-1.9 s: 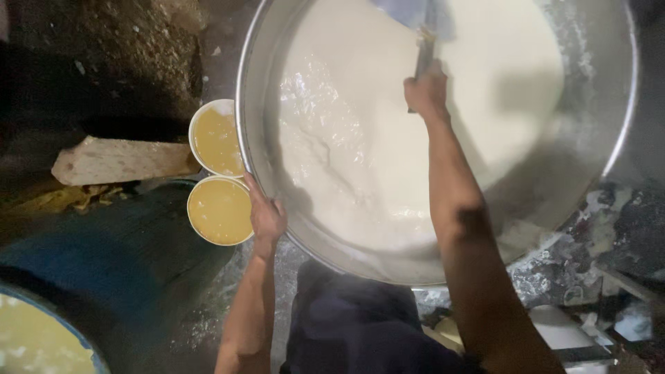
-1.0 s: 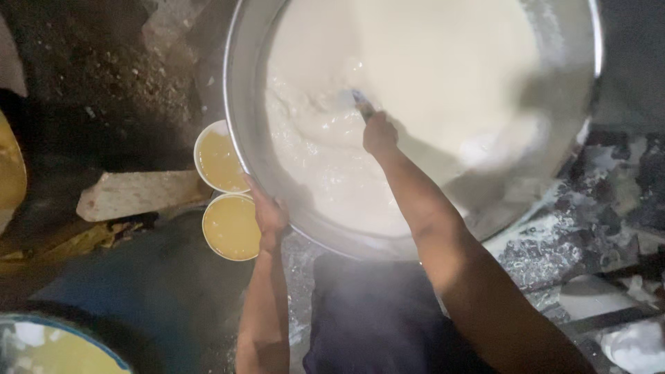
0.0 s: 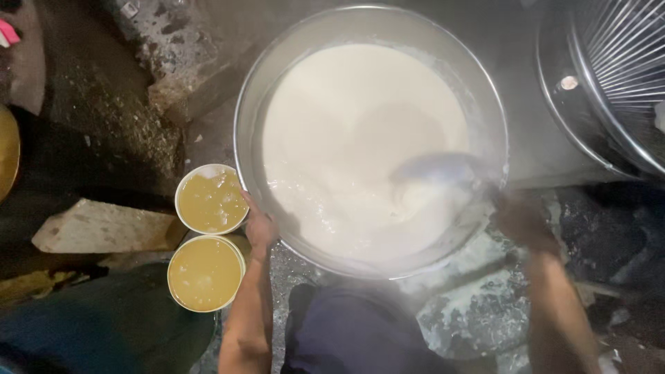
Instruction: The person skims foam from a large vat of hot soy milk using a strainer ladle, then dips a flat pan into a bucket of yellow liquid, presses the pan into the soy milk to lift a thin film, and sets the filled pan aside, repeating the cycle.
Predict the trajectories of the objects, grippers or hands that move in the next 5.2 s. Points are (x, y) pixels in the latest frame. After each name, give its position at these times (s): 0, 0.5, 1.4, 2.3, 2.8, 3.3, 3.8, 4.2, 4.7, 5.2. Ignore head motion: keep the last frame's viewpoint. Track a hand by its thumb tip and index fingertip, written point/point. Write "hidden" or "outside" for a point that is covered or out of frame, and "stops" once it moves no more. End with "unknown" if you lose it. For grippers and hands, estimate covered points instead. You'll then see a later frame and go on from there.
shallow metal scoop pan with dark handle: (442, 171) (420, 111) (315, 167) (344, 89) (312, 115) (347, 166) (417, 191) (369, 149) outside outside
left hand: (271, 213)/(236, 188) (271, 215)/(237, 191) (271, 209)/(234, 185) (269, 213)/(236, 185) (270, 215)/(234, 190) (271, 216)/(235, 188) (272, 217)/(237, 191) (249, 261)/(222, 251) outside outside
right hand: (491, 204)/(481, 176) (416, 144)/(431, 137) (344, 220)/(349, 214) (346, 111)/(354, 99) (328, 131)/(336, 118) (371, 186)/(374, 167) (436, 224)/(437, 211) (382, 178)/(387, 175) (77, 271)/(79, 261) (47, 330)/(47, 315)

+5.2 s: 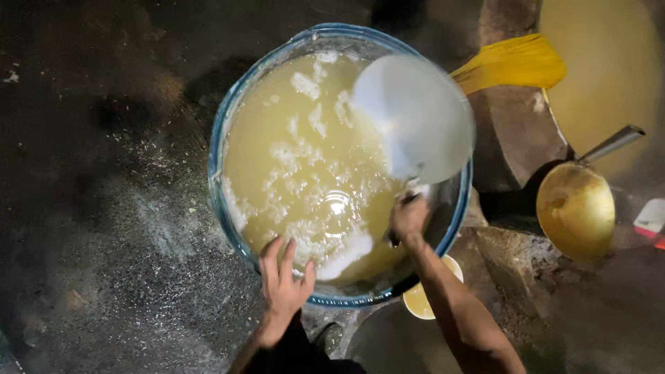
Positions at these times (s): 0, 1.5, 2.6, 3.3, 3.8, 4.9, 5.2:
shallow metal scoop pan with dark handle: (414, 121) outside outside outside outside (325, 177) (320, 175)
left hand: (310, 260)/(294, 240) (364, 323)/(356, 307) outside outside outside/(427, 353) (307, 261)/(289, 245) (296, 265)/(281, 246)
right hand: (399, 193)/(410, 193) outside outside outside outside (349, 245)/(344, 238) (341, 256)/(340, 251)

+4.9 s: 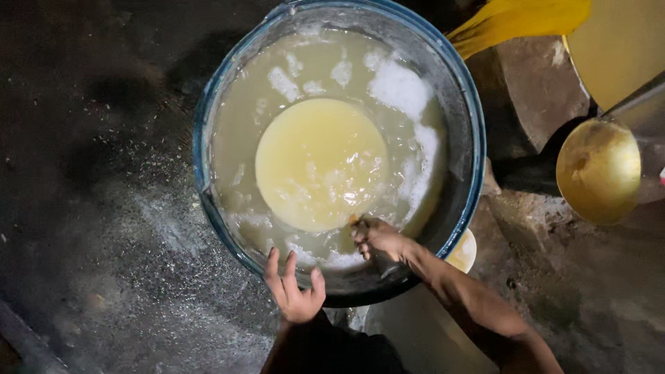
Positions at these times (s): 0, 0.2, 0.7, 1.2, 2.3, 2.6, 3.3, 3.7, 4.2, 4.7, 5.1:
shallow metal scoop pan with dark handle: (322, 165) (317, 167) (426, 226) outside outside outside outside outside (517, 110) (317, 149) (323, 152)
left hand: (313, 267)/(292, 253) (302, 274)/(284, 254) (285, 257)/(260, 237) (363, 296)/(352, 281) outside/(500, 359) outside/(502, 361) outside/(495, 357) (421, 325)/(415, 302) (308, 240)/(279, 222) (304, 253)/(283, 238) (294, 252)/(273, 238)
right hand: (356, 235)/(350, 227) (348, 251)/(347, 244) (423, 326)/(420, 323) outside outside outside outside outside (442, 195)/(449, 191) (346, 218)/(343, 215) (348, 241)/(350, 237)

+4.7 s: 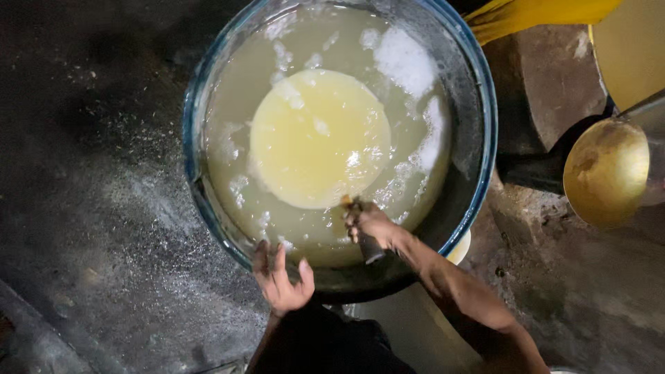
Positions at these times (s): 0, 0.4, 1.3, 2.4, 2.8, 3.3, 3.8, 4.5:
shallow metal scoop pan with dark handle: (320, 139) (327, 146) outside outside outside outside outside outside
right hand: (347, 216)/(344, 212) (350, 245)/(352, 240) outside outside outside outside outside outside

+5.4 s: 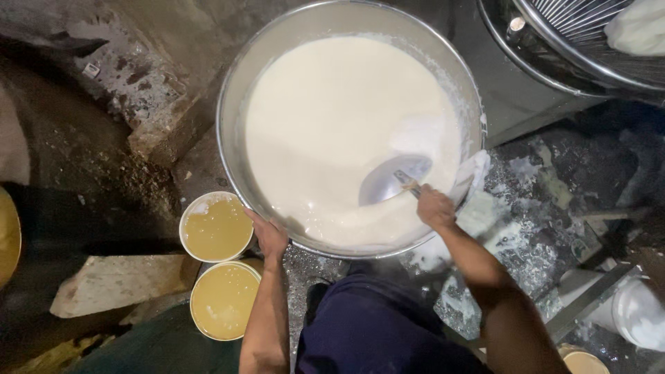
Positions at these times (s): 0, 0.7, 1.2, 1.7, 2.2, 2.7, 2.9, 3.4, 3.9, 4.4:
shallow metal scoop pan with dark handle: (394, 180) (442, 151) (410, 72) (429, 112) (436, 144) (421, 152) (407, 144) (353, 126) (301, 142) (297, 176)
left hand: (274, 218)/(241, 208) (271, 221)/(240, 209) (269, 227)/(238, 217) (267, 232)/(237, 220) (269, 230)/(239, 219) (269, 229)/(240, 217) (268, 230)/(239, 218) (268, 227)/(239, 215) (269, 225)/(237, 215) (271, 218)/(239, 207)
right hand: (423, 195)/(426, 192) (490, 156)/(496, 156) (429, 114)/(443, 107) (426, 145)/(441, 148) (422, 171)/(424, 173) (412, 177)/(415, 184) (395, 173)/(396, 179) (360, 158)/(366, 159) (320, 165)/(324, 146) (323, 197)/(324, 178)

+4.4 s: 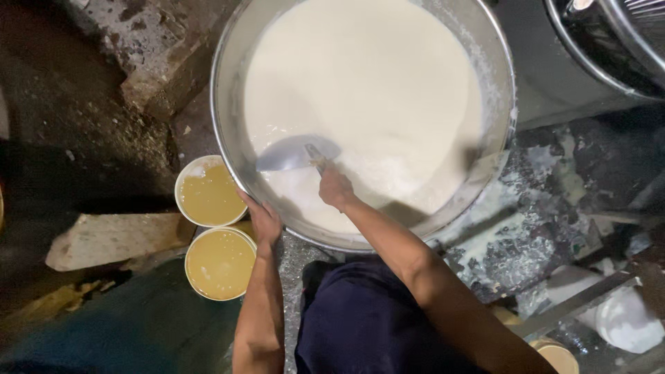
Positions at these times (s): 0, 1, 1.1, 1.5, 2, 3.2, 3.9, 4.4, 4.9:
shallow metal scoop pan with dark handle: (297, 154) (401, 199) (415, 200) (463, 200) (573, 192) (459, 139) (426, 147) (375, 117) (315, 121)
right hand: (324, 179)/(326, 157) (431, 220)/(435, 212) (447, 219)/(451, 212) (517, 217)/(517, 221) (661, 246)/(652, 232) (432, 170)/(434, 172) (405, 176)/(407, 178) (374, 151)/(380, 152) (330, 147)/(339, 128)

